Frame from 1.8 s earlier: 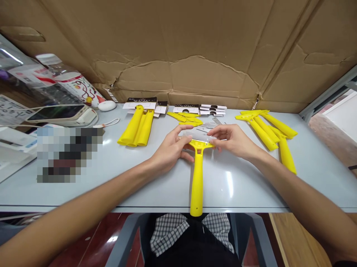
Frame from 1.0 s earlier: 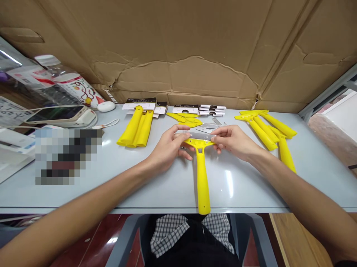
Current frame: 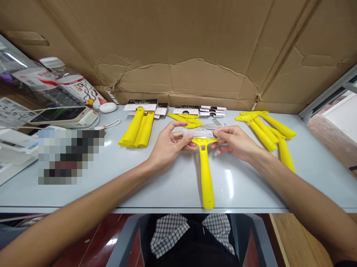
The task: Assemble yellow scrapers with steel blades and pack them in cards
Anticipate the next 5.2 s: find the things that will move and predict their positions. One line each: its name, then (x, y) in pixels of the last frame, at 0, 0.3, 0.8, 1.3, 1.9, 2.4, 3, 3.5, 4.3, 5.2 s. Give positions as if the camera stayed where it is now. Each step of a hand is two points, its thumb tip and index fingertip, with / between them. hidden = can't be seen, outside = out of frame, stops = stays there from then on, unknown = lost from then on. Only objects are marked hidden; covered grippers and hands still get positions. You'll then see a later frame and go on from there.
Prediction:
yellow scraper handle: (205, 171) (204, 172) (198, 174) (202, 175) (205, 173) (206, 175) (207, 175) (206, 172) (210, 166) (211, 165)
left hand: (196, 134)/(188, 126) (195, 134)/(187, 126) (193, 133)/(185, 124) (196, 135)/(186, 126) (190, 135)/(184, 124) (191, 136)/(184, 126) (192, 137)/(184, 127) (191, 137)/(188, 128) (175, 126)/(179, 123) (181, 140)/(186, 140)
right hand: (210, 134)/(213, 137) (210, 135)/(210, 139) (207, 138)/(209, 141) (209, 139)/(209, 138) (209, 137)/(209, 139) (211, 139)/(209, 136) (210, 139)/(214, 134) (212, 138)/(212, 134) (216, 134)/(217, 131) (216, 134)/(218, 131)

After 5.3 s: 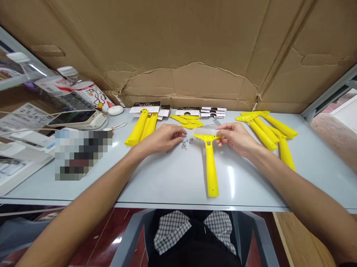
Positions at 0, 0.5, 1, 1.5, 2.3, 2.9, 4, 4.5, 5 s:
yellow blade clamp plate: hidden hidden (187, 125) (186, 125) (178, 119) (179, 120) (192, 120) (201, 134) (203, 134)
left hand: (183, 138)/(186, 137) (180, 126)/(184, 126) unknown

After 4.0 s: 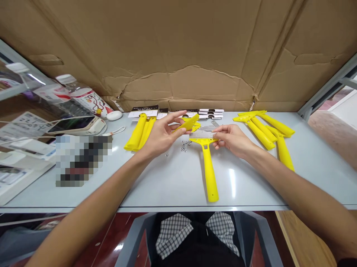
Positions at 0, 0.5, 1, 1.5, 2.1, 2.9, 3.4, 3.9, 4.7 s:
yellow blade clamp plate: (189, 123) (199, 136) (200, 136) (202, 135) (202, 137) (201, 138) (202, 138) (201, 138) (199, 139)
left hand: (188, 129)/(188, 115) (201, 136)/(198, 136) (202, 138)/(203, 133) (190, 134)/(190, 131) (194, 137)/(191, 130) (196, 137)/(192, 132) (195, 137)/(196, 141) stops

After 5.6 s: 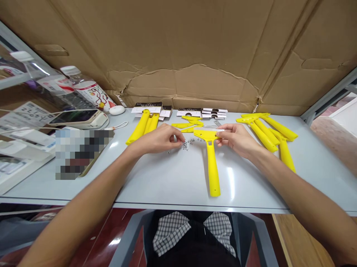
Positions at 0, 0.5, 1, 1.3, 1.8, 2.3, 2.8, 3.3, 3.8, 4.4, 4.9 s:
yellow scraper handle: (212, 162) (212, 163) (212, 163) (212, 164) (211, 167) (212, 166) (212, 167) (208, 160) (209, 162) (208, 157) (202, 150)
small metal screw: (168, 152) (174, 144) (180, 135) (184, 130) (198, 137) (199, 139) hidden hidden hidden hidden hidden
left hand: (182, 145)/(184, 146) (166, 153)/(170, 153) (169, 146)/(174, 149) (181, 133)/(185, 134) (196, 138)/(199, 139) (199, 139)/(201, 140) (198, 139)/(200, 136) (196, 137)/(194, 123) (198, 140)/(199, 128) (203, 139)/(197, 121) (206, 148)/(210, 127)

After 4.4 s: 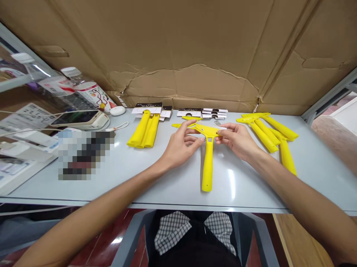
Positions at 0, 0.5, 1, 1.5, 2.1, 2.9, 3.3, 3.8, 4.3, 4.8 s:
yellow scraper handle: (209, 157) (203, 150) (202, 149) (201, 149) (200, 150) (202, 145) (196, 148) (189, 153) (187, 156) (186, 157)
yellow blade clamp plate: (208, 131) (209, 129) (209, 129) (208, 129) (207, 130) (208, 130) (207, 131) (205, 129) (202, 134) (201, 134)
left hand: (204, 139)/(198, 122) (207, 148)/(210, 127) (208, 146)/(208, 123) (206, 146)/(207, 123) (205, 147)/(207, 125) (205, 147)/(205, 125) (202, 145)/(203, 128) (205, 141)/(197, 147) (202, 149)/(193, 156) (201, 148)/(191, 155)
right hand: (217, 133)/(220, 127) (217, 133)/(222, 128) (214, 133)/(221, 126) (212, 133)/(219, 130) (212, 135)/(217, 130) (210, 136)/(218, 130) (215, 125)/(217, 127) (221, 129)/(221, 131) (214, 135)/(213, 136) (218, 127)/(213, 131)

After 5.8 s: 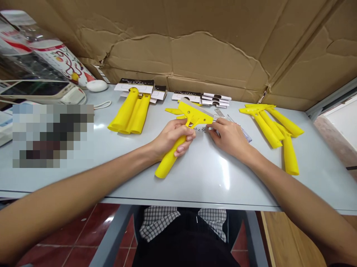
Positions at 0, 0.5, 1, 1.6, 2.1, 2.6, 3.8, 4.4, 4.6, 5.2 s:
yellow scraper handle: (177, 145) (176, 145) (179, 151) (182, 152) (181, 152) (181, 152) (177, 148) (178, 148) (178, 149) (182, 150)
steel scraper blade: (197, 108) (196, 106) (198, 111) (201, 113) (201, 114) (200, 113) (193, 108) (190, 107) (191, 108) (195, 112)
small metal screw: hidden (206, 131) (209, 124) (210, 127) (209, 128) (209, 128) (201, 120) (199, 119) (199, 120) (202, 124)
small clear-handled screwdriver: (244, 132) (244, 132) hidden hidden hidden hidden (237, 124) (228, 123) stops
left hand: (198, 132)/(188, 138) (196, 130)/(188, 136) (199, 138)/(191, 141) (200, 140)/(193, 142) (201, 140)/(193, 142) (201, 141)/(195, 141) (196, 131)/(188, 135) (195, 131)/(188, 134) (196, 132)/(189, 134) (199, 136)/(192, 136)
right hand: (212, 130)/(207, 130) (212, 130)/(208, 133) (211, 125)/(209, 126) (209, 127)/(210, 127) (209, 128)/(210, 128) (210, 128)/(211, 128) (240, 128)/(236, 124) (224, 125)/(217, 122) (225, 126)/(217, 124) (226, 128)/(218, 126)

